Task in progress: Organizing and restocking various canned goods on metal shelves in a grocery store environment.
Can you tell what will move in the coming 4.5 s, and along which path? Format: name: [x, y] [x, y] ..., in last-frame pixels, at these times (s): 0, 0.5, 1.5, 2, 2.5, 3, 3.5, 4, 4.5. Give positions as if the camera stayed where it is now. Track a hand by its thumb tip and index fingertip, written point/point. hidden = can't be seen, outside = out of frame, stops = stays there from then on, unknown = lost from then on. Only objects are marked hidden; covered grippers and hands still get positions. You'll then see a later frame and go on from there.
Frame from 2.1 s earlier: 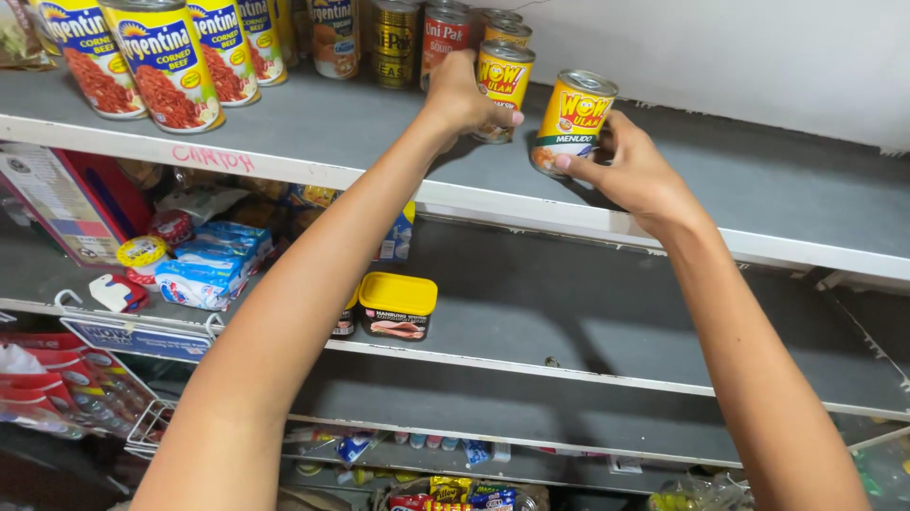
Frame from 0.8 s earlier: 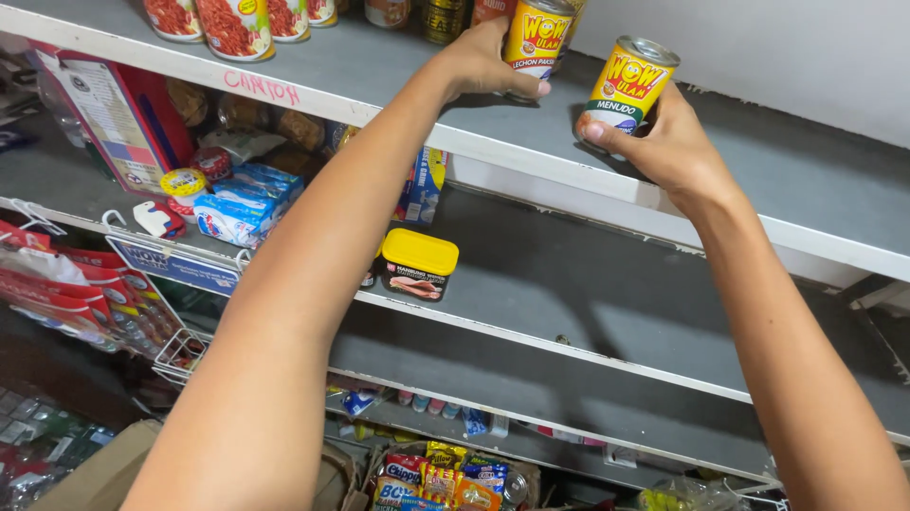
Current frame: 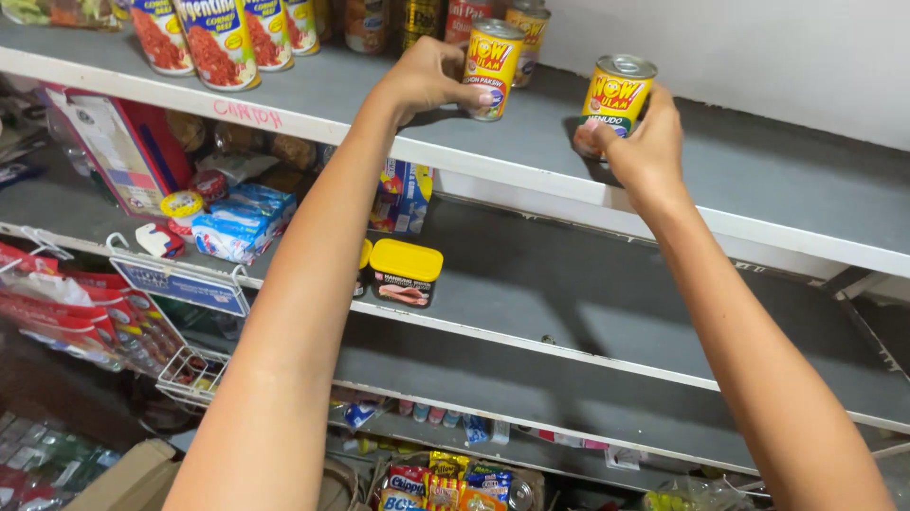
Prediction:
yellow Wow Ulam lechon paksiw can: [491, 70] [513, 64] [528, 51] stops
yellow Wow Ulam menudo can: [614, 106] [600, 117] [608, 122] [590, 116] [537, 96] [532, 95] [529, 92] [527, 94] [496, 91]
left hand: [489, 102]/[486, 71] [507, 114]/[489, 83] [474, 106]/[467, 84] [471, 83]/[473, 79] [484, 97]/[484, 82] [490, 89]/[492, 84] [487, 89]/[489, 87] [468, 50]/[457, 11] [456, 21]/outside
right hand: [595, 112]/[626, 89] [581, 147]/[589, 118] [606, 171]/[595, 129] [588, 153]/[581, 123] [536, 133]/[537, 89] [529, 130]/[523, 97] [521, 129]/[531, 94] [513, 132]/[554, 121] [540, 93]/[561, 122]

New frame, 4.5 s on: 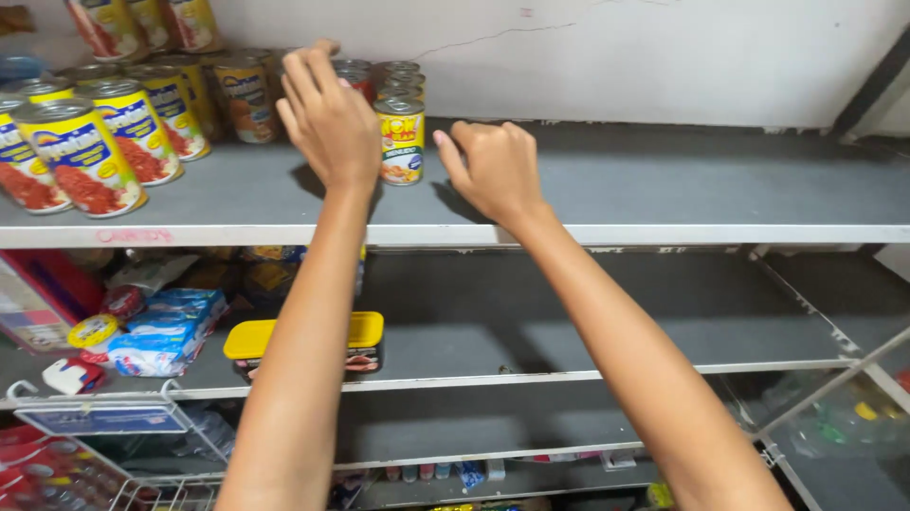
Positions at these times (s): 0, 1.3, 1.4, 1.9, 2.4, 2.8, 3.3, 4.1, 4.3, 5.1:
red Uni-Pak squid can: hidden outside outside outside outside outside outside [441, 257] [290, 211] [328, 122]
left hand: [341, 84]/[326, 47] outside outside outside outside outside outside [442, 292]/[404, 209] [313, 234]/[288, 180] [352, 151]/[351, 126]
right hand: [436, 135]/[465, 157] outside outside outside outside outside outside [424, 275]/[452, 126] [274, 230]/[268, 135] [329, 132]/[315, 73]

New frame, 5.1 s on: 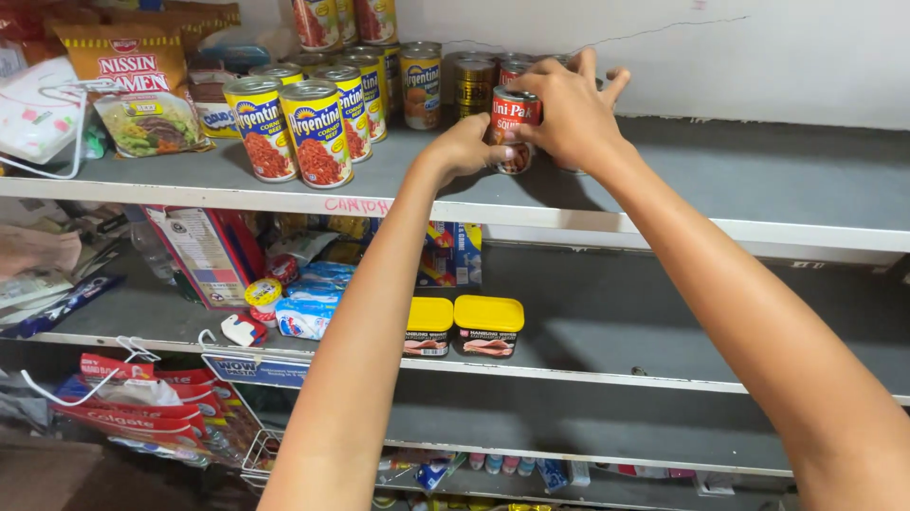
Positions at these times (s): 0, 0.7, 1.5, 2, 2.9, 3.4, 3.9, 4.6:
red Uni-Pak squid can: [515, 128] [511, 122] [514, 118] [488, 138] stops
left hand: [514, 154]/[511, 132] [484, 148]/[486, 137] [497, 128]/[491, 121] [737, 198]/[765, 174] outside unknown
right hand: [514, 136]/[512, 88] [533, 119]/[526, 103] [523, 133]/[524, 77] [792, 184]/[802, 170] unknown

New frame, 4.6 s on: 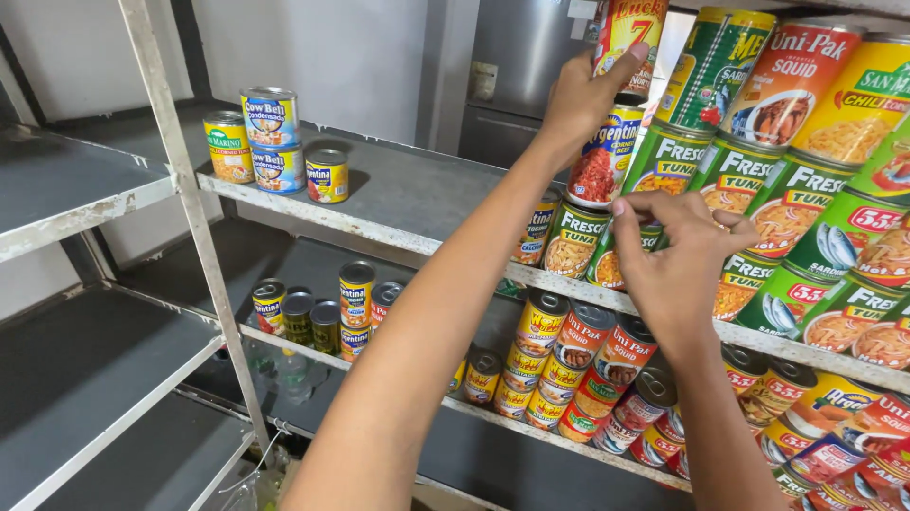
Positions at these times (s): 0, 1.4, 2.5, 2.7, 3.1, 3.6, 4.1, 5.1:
red and yellow Lucky 7 can: [630, 40] [464, 200] [436, 219] [436, 219] [436, 219] hidden hidden hidden
yellow and blue Argentina corned beef can: [606, 153] [620, 160] [615, 124] [549, 121] [153, 187] outside hidden hidden
left hand: [645, 48]/[641, 66] [473, 218]/[464, 195] [635, 170]/[597, 112] [569, 170]/[512, 96] [182, 232]/[141, 161] outside unknown
right hand: [617, 208]/[622, 208] [644, 157]/[653, 140] [666, 139]/[662, 127] [604, 129]/[618, 111] [171, 252]/[205, 147] outside unknown

